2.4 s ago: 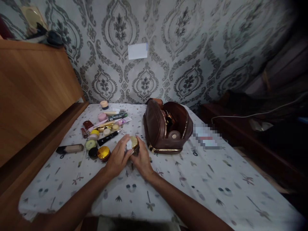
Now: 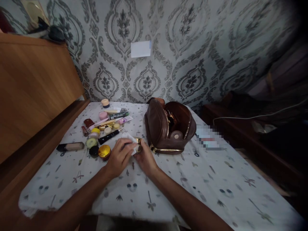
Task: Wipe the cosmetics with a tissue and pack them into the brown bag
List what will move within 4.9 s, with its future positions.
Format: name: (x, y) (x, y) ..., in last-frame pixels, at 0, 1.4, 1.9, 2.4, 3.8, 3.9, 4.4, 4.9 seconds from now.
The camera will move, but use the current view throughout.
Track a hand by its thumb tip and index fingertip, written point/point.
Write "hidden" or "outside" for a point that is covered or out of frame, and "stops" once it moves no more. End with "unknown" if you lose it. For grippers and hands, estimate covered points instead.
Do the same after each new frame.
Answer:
frosted jar with gold lid: (138, 144) (137, 144) (138, 144) (141, 140) (132, 147) (133, 147) (133, 146) (136, 143)
white tissue: (134, 144) (128, 143) (130, 145) (133, 144) (126, 146) (125, 144) (120, 143) (128, 142)
left hand: (131, 149)/(138, 145) (128, 143)/(130, 139) (129, 146)/(134, 141) (132, 149)/(136, 144) (132, 144)/(132, 140) (129, 141)/(130, 139) (125, 138)/(126, 136) (127, 142)/(132, 134)
right hand: (141, 138)/(134, 140) (140, 137)/(137, 137) (142, 136)/(137, 137) (145, 134)/(141, 135) (137, 140)/(133, 139) (137, 140)/(132, 140) (139, 137)/(133, 139) (142, 136)/(136, 137)

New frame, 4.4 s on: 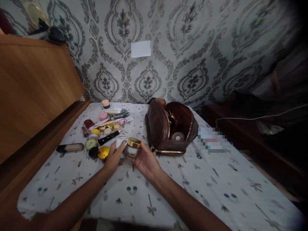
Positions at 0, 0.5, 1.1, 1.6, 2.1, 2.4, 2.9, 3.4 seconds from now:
frosted jar with gold lid: (133, 148) (136, 145) (134, 150) (130, 150) (130, 151) (126, 151) (129, 148) (130, 147)
white tissue: (120, 144) (128, 144) (125, 153) (119, 146) (119, 146) (115, 144) (119, 150) (121, 145)
left hand: (125, 140)/(126, 137) (127, 143)/(132, 135) (137, 159)/(135, 145) (127, 143)/(127, 143) (126, 142)/(132, 140) (123, 138)/(126, 141) (121, 136)/(127, 138) (129, 145)/(127, 136)
right hand: (139, 139)/(133, 140) (142, 137)/(136, 138) (136, 139)/(130, 146) (132, 147)/(128, 144) (133, 142)/(127, 144) (130, 146)/(126, 147) (135, 142)/(131, 143) (136, 140)/(132, 144)

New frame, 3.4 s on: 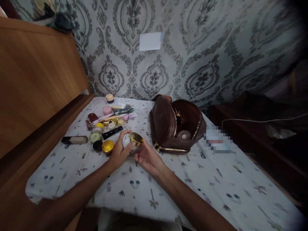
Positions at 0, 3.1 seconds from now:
white tissue: (126, 141) (125, 156)
left hand: (134, 141)/(132, 132) (128, 134)/(130, 135)
right hand: (141, 136)/(137, 140) (131, 153)/(134, 138)

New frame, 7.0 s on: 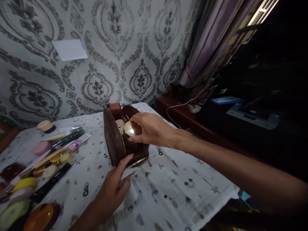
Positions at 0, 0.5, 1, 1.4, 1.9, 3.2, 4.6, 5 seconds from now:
white tissue: (127, 175) (128, 178) (129, 183) (129, 185) (129, 185) (127, 177) (86, 185) (87, 185)
left hand: (127, 176)/(131, 155) (128, 176)/(131, 154) (129, 176)/(131, 154) (129, 177)/(131, 153) (129, 178)/(131, 154) (126, 181)/(129, 153) (85, 190)/(92, 183) (86, 190)/(90, 184)
right hand: (131, 138)/(134, 129) (133, 146)/(130, 141) (129, 143)/(129, 141) (129, 142)/(128, 140) (129, 142)/(129, 141) (136, 156)/(130, 153) (86, 183)/(89, 186) (85, 183)/(89, 187)

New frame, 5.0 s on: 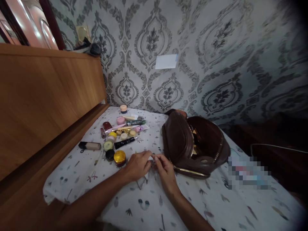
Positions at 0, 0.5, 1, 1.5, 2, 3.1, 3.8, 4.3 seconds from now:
white tissue: (151, 159) (151, 159) (150, 158) (123, 139) (99, 134) (108, 128) (137, 165) (154, 164)
dark red bottle with white cap: (107, 126) (107, 126) (107, 126) (107, 126) (107, 126) (114, 116) (148, 156) (154, 161)
left hand: (148, 162)/(152, 160) (148, 162)/(152, 161) (147, 161)/(151, 160) (120, 127)/(126, 125) (104, 127)/(101, 126) (120, 114)/(114, 113) (141, 139)/(144, 143) (152, 152)/(156, 152)
right hand: (154, 156)/(152, 161) (153, 156)/(152, 161) (152, 157)/(151, 160) (153, 156)/(151, 160) (152, 157)/(150, 161) (151, 158)/(149, 162) (149, 165)/(151, 155) (149, 169)/(147, 158)

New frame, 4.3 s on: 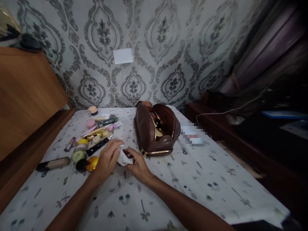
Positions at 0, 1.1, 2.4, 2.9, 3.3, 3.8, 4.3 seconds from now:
white tissue: (124, 158) (132, 164) (124, 163) (116, 152) (122, 160) (121, 155) hidden
dark red bottle with white cap: (127, 155) (122, 148) (129, 148) (125, 159) (131, 154) (129, 150) (129, 149)
left hand: (120, 148)/(125, 146) (121, 149)/(122, 145) (119, 159)/(126, 145) (115, 153)/(120, 142) (125, 157)/(127, 146) (128, 152)/(124, 142) unknown
right hand: (124, 164)/(120, 154) (123, 159)/(122, 153) (126, 154)/(124, 146) (120, 171)/(122, 150) (121, 165)/(126, 149) (125, 159)/(130, 143) (131, 152)/(131, 139)

